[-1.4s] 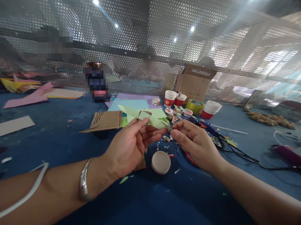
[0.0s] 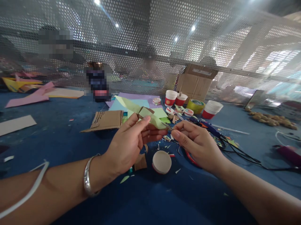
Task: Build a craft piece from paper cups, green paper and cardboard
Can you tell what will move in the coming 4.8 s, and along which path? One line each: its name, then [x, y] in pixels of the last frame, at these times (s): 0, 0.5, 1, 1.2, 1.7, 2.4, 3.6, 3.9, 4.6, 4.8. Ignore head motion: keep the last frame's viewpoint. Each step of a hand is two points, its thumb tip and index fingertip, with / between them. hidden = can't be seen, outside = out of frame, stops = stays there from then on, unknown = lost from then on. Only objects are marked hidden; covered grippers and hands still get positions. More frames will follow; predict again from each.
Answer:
green paper and cardboard piece: [146, 116] [146, 114] [148, 115] [149, 116] [150, 118] [151, 120] [153, 123] [150, 121] [155, 124] [156, 124]
left hand: [152, 117]/[154, 118] [155, 117]/[155, 119] [156, 117]/[154, 123] [157, 118]/[157, 122] [157, 121]/[157, 126] [158, 122]/[156, 129] [160, 125]/[160, 132] [156, 119]/[154, 126] [159, 122]/[156, 129] [160, 123]/[157, 131]
right hand: [171, 131]/[173, 137] [170, 133]/[173, 138] [170, 133]/[171, 138] [170, 133]/[171, 138] [170, 133]/[171, 138] [170, 133]/[173, 138] [170, 135]/[175, 137] [170, 136]/[175, 134] [173, 138]/[176, 129] [173, 138]/[177, 130]

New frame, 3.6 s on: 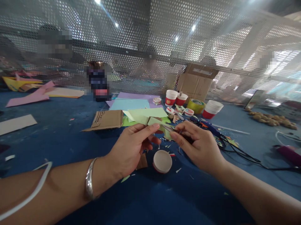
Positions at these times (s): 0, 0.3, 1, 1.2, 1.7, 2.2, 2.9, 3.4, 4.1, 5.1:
green paper and cardboard piece: [154, 122] [151, 120] [156, 123] [157, 123] [158, 125] [161, 128] [162, 130] [167, 148] [166, 133] [147, 112]
red-handled scissors: [182, 135] [182, 135] [183, 134] [183, 134] [182, 136] [187, 134] [189, 138] [180, 137] [189, 138] [181, 137]
left hand: [161, 124]/[160, 131] [156, 119]/[154, 125] [160, 121]/[157, 128] [161, 122]/[158, 130] [161, 123]/[158, 132] [165, 129]/[160, 137] [156, 137]/[154, 138] [162, 142]/[160, 142] [172, 136]/[166, 144] [147, 112]/[150, 117]
right hand: [171, 134]/[175, 136] [171, 136]/[176, 133] [174, 137]/[177, 129] [174, 137]/[177, 129] [174, 139]/[176, 132] [178, 131]/[182, 129] [181, 125]/[181, 128] [169, 143]/[173, 136] [170, 137]/[177, 130] [168, 133]/[172, 134]

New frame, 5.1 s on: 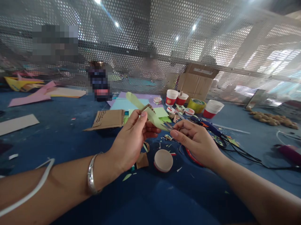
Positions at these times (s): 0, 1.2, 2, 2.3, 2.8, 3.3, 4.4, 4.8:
green paper and cardboard piece: [148, 112] [148, 114] [148, 118] [149, 118] [151, 119] stops
left hand: [149, 111]/[151, 116] [153, 116]/[153, 116] [163, 124]/[157, 118] [164, 126]/[157, 119] [165, 128]/[159, 122] [168, 130]/[161, 123] [165, 125]/[161, 124] [160, 126]/[158, 123]
right hand: [169, 132]/[173, 134] [171, 131]/[172, 136] [170, 131]/[173, 137] [170, 133]/[173, 138] [169, 135]/[172, 138] [169, 135]/[173, 138] [169, 136]/[174, 139] [171, 133]/[176, 139]

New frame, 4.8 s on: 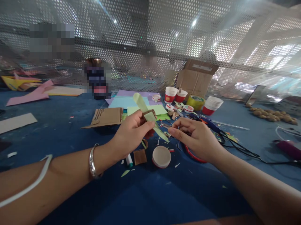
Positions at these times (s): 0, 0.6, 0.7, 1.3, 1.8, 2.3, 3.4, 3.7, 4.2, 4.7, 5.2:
green paper and cardboard piece: [150, 117] [154, 120] [154, 120] [151, 117] [149, 118] [156, 127] [164, 129] [170, 126] [173, 121] [167, 127] [164, 129]
cut-down paper cup base: [161, 157] [161, 157] [161, 157] [161, 157] [161, 157] [161, 157] [161, 157] [161, 157] [165, 140] [160, 132] [162, 128]
red-handled scissors: [181, 134] [181, 133] [182, 133] [183, 132] [174, 144] [179, 152] stops
left hand: [157, 122]/[156, 120] [160, 127]/[162, 120] [159, 127]/[162, 120] [154, 121]/[155, 124] [153, 119]/[154, 122] [161, 125]/[159, 129] [164, 127]/[158, 142] [174, 145]/[171, 139] [171, 147]/[169, 134] [162, 141]/[166, 120] [167, 133]/[166, 120]
right hand: [169, 129]/[174, 135] [167, 131]/[173, 137] [168, 131]/[173, 138] [169, 132]/[174, 135] [167, 143]/[174, 143] [171, 134]/[166, 127] [164, 137]/[167, 124] [170, 132]/[173, 124] [173, 129]/[174, 120] [170, 135]/[169, 123] [169, 136]/[165, 120]

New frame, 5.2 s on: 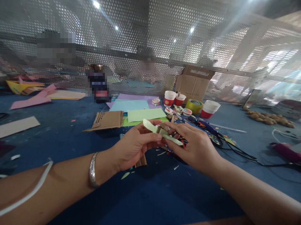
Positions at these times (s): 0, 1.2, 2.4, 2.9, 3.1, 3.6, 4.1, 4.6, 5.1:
green paper and cardboard piece: [163, 132] [159, 128] [160, 128] [159, 127] [159, 127] [160, 131] [162, 130] [162, 131] [160, 135]
cut-down paper cup base: [160, 131] [158, 127] [160, 127] [159, 126] [158, 127] [160, 131] [160, 130] [161, 132] [158, 137]
left hand: [165, 136]/[164, 123] [161, 133]/[161, 118] [165, 136]/[164, 130] [164, 133]/[162, 130] [164, 132]/[163, 131] [167, 137]/[166, 132] [162, 135]/[166, 131] [171, 143]/[169, 120] [171, 150]/[170, 124]
right hand: [167, 138]/[164, 123] [168, 133]/[165, 122] [168, 135]/[166, 123] [168, 136]/[165, 123] [168, 135]/[165, 123] [167, 135]/[165, 124] [170, 135]/[167, 122] [173, 134]/[168, 124] [166, 141]/[161, 132]

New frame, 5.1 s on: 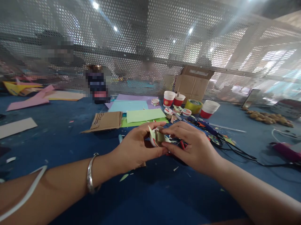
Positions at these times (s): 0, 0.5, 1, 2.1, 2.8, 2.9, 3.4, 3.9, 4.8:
green paper and cardboard piece: [159, 136] [160, 129] [162, 135] [162, 134] [164, 131] [165, 131] [164, 131] [162, 132] [159, 123]
cut-down paper cup base: [157, 137] [158, 135] [159, 136] [162, 136] [161, 135] [161, 135] [161, 134] [161, 134] [161, 122]
left hand: [171, 151]/[169, 125] [167, 145]/[168, 124] [167, 144]/[168, 130] [166, 140]/[164, 131] [169, 138]/[164, 127] [168, 138]/[164, 126] [166, 139]/[164, 127] [168, 136]/[165, 132] [158, 120]/[160, 123]
right hand: [166, 142]/[161, 133] [171, 137]/[164, 137] [169, 136]/[169, 141] [168, 137]/[168, 128] [166, 138]/[166, 129] [167, 138]/[167, 129] [166, 137]/[166, 130] [165, 140]/[164, 129] [167, 131]/[171, 139]

